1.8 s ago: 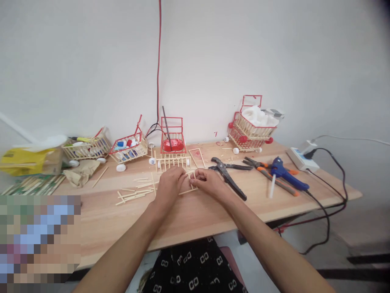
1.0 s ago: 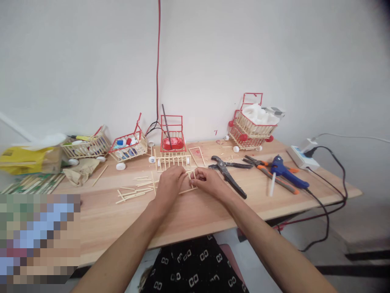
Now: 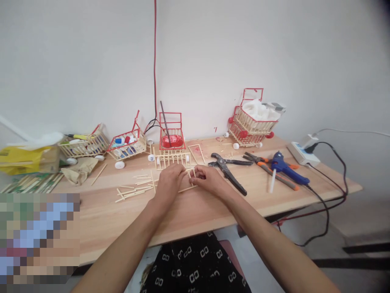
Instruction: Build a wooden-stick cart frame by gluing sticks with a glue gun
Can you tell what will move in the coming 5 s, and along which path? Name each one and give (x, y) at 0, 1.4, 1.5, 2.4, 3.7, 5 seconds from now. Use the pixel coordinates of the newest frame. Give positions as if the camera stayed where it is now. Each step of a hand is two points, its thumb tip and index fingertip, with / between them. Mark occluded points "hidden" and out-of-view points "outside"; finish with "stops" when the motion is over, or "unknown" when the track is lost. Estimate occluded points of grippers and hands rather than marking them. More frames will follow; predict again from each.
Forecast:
rectangular wooden-stick frame: (176, 180) (177, 181) (176, 181) (176, 177) (178, 169) (159, 159)
left hand: (185, 172)/(185, 177) (185, 173)/(185, 179) (186, 173)/(185, 179) (185, 171)/(185, 175) (191, 186)/(189, 180) (177, 167)/(177, 168)
right hand: (191, 180)/(192, 179) (191, 179)/(191, 171) (191, 180)/(191, 171) (193, 178)/(192, 178) (194, 171)/(200, 176) (178, 160)/(181, 163)

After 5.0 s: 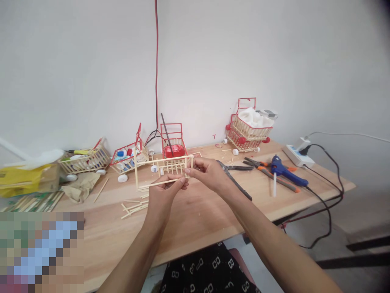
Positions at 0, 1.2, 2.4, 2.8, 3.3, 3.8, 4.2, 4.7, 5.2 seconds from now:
rectangular wooden-stick frame: (166, 171) (161, 166) (157, 170) (160, 164) stops
left hand: (185, 178)/(184, 179) (180, 173)/(179, 174) (175, 173)/(174, 176) (180, 168)/(179, 173) (176, 169)/(175, 171) (176, 169)/(174, 171) (176, 169)/(174, 172) (176, 169)/(177, 168) (176, 169)/(177, 170)
right hand: (185, 171)/(188, 174) (178, 163)/(182, 166) (173, 166)/(175, 167) (177, 163)/(180, 165) stops

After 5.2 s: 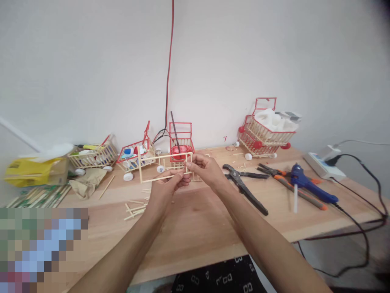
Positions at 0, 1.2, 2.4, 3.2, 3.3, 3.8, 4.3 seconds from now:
right hand: (185, 164)/(188, 166) (188, 160)/(186, 164) (188, 163)/(191, 166) (189, 164)/(193, 167) (189, 163)/(193, 167) (190, 160)/(192, 166) (224, 152)/(220, 144)

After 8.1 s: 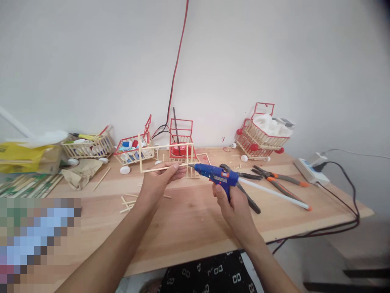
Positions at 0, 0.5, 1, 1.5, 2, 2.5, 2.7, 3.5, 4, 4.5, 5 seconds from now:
rectangular wooden-stick frame: (166, 156) (166, 157) (167, 158) (167, 158) (167, 158) (169, 158) (173, 159) (188, 171) stops
blue hot glue gun: (219, 177) (219, 176) (216, 177) (217, 177) (219, 177) (233, 170) (241, 168) (240, 178) (235, 179) (236, 179) (238, 177)
left hand: (181, 164)/(181, 164) (181, 165)/(181, 165) (180, 164)/(181, 165) (181, 165)/(182, 166) (182, 165)/(182, 166) (184, 166)/(183, 166) (186, 168)/(186, 168) (198, 185)/(199, 186) (199, 189)/(201, 189) (198, 188)/(201, 188) (197, 186)/(199, 187)
right hand: (217, 185)/(213, 188) (218, 185)/(214, 188) (215, 185)/(211, 186) (216, 185)/(212, 184) (218, 185)/(215, 184) (233, 179)/(226, 186) (243, 173)/(233, 179) (245, 181)/(239, 193) (241, 183)/(240, 196) stops

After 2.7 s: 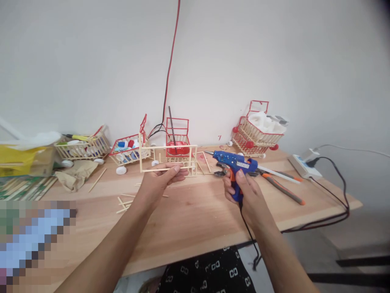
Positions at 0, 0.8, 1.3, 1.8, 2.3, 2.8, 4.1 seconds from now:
rectangular wooden-stick frame: (168, 158) (184, 170) (187, 173) (187, 173) (185, 171) (184, 170) (171, 158)
blue hot glue gun: (235, 165) (234, 175) (230, 176) (232, 176) (233, 175) (232, 175) (227, 173)
left hand: (181, 166)/(182, 166) (193, 183)/(195, 184) (195, 187)/(197, 187) (194, 186)/(197, 186) (193, 184)/(195, 185) (192, 182)/(194, 183) (184, 169)/(184, 169)
right hand: (238, 171)/(229, 177) (240, 178)/(234, 190) (236, 180)/(235, 193) (237, 180)/(238, 193) (237, 178)/(237, 191) (237, 177)/(236, 190) (228, 182)/(227, 191)

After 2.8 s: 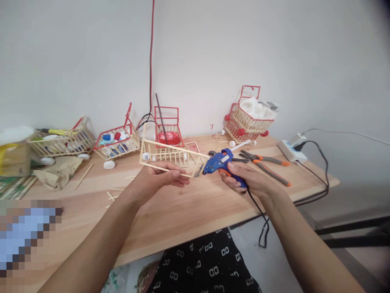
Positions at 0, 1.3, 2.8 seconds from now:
rectangular wooden-stick frame: (172, 160) (157, 149) (157, 150)
blue hot glue gun: (222, 162) (216, 161) (210, 163)
left hand: (181, 172)/(184, 173) (172, 159)/(173, 159) (173, 159)/(174, 160)
right hand: (227, 164)/(226, 177) (216, 170)/(216, 178) (209, 172)/(212, 170)

